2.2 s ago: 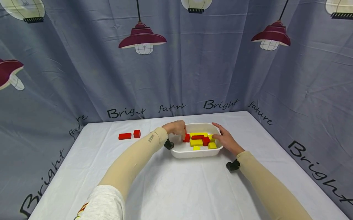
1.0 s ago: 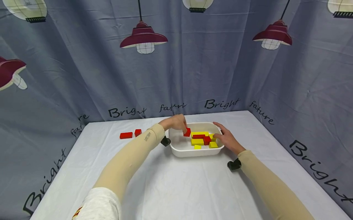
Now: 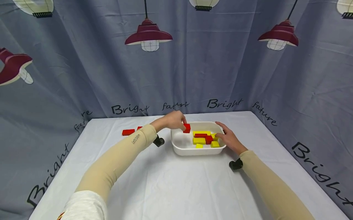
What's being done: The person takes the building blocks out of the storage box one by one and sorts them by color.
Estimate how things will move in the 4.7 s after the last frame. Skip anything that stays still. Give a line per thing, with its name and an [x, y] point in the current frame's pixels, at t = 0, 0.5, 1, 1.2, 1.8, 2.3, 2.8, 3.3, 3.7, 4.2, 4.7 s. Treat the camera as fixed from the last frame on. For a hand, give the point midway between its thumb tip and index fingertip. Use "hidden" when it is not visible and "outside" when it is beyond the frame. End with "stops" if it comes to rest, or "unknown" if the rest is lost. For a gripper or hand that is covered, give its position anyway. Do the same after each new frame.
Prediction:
red cube block: [186, 128] [180, 124] [173, 124] [172, 123] [168, 121] [153, 120] [137, 118] [125, 118] [117, 118] [110, 123] [111, 129]
left hand: [190, 128] [183, 124] [176, 123] [174, 123] [170, 121] [155, 120] [138, 118] [126, 118] [118, 119] [112, 124] [112, 130]

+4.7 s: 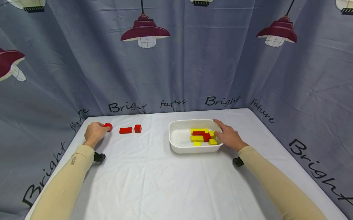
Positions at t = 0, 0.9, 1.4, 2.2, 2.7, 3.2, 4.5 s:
left hand: [109, 129] [112, 132] [115, 132] [113, 128] [121, 123] [135, 118] [182, 123]

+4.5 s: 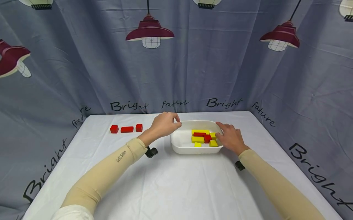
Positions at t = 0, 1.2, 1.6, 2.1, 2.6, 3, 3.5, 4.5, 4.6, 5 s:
flat red rectangular block: [200, 134] [200, 134] [200, 134] [200, 134] [200, 134] [200, 134] [200, 133] [197, 126] [195, 126] [187, 125]
left hand: [184, 124] [208, 125] [205, 131] [202, 135] [199, 136] [199, 135] [200, 133] [196, 126] [195, 125] [186, 124]

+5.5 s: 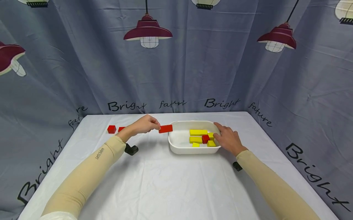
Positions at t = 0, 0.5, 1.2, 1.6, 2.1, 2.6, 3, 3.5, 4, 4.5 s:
flat red rectangular block: [165, 128] [149, 135] [130, 140] [122, 139] [120, 139] stops
left hand: [164, 130] [146, 136] [127, 139] [120, 139] [116, 138] [117, 140] [115, 138] [115, 137] [128, 130] [145, 124]

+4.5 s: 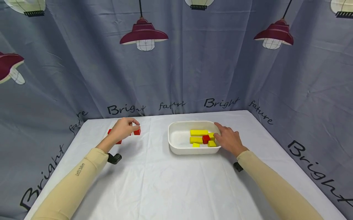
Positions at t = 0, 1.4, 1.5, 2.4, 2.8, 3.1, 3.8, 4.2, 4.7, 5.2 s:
left hand: [144, 126] [187, 119] [189, 120] [201, 125] [204, 128] [206, 130] [210, 137] [210, 137] [212, 135] [210, 138]

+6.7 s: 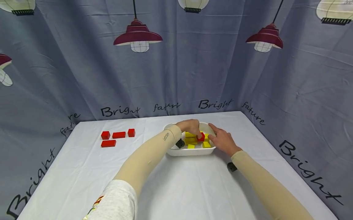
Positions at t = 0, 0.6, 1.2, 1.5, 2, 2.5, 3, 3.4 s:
red cube block: [201, 137] [200, 133] [204, 132] [205, 132] [201, 134] [190, 135] [175, 135] [165, 140]
left hand: [204, 137] [202, 134] [204, 134] [205, 134] [203, 136] [192, 137] [177, 137] [167, 141]

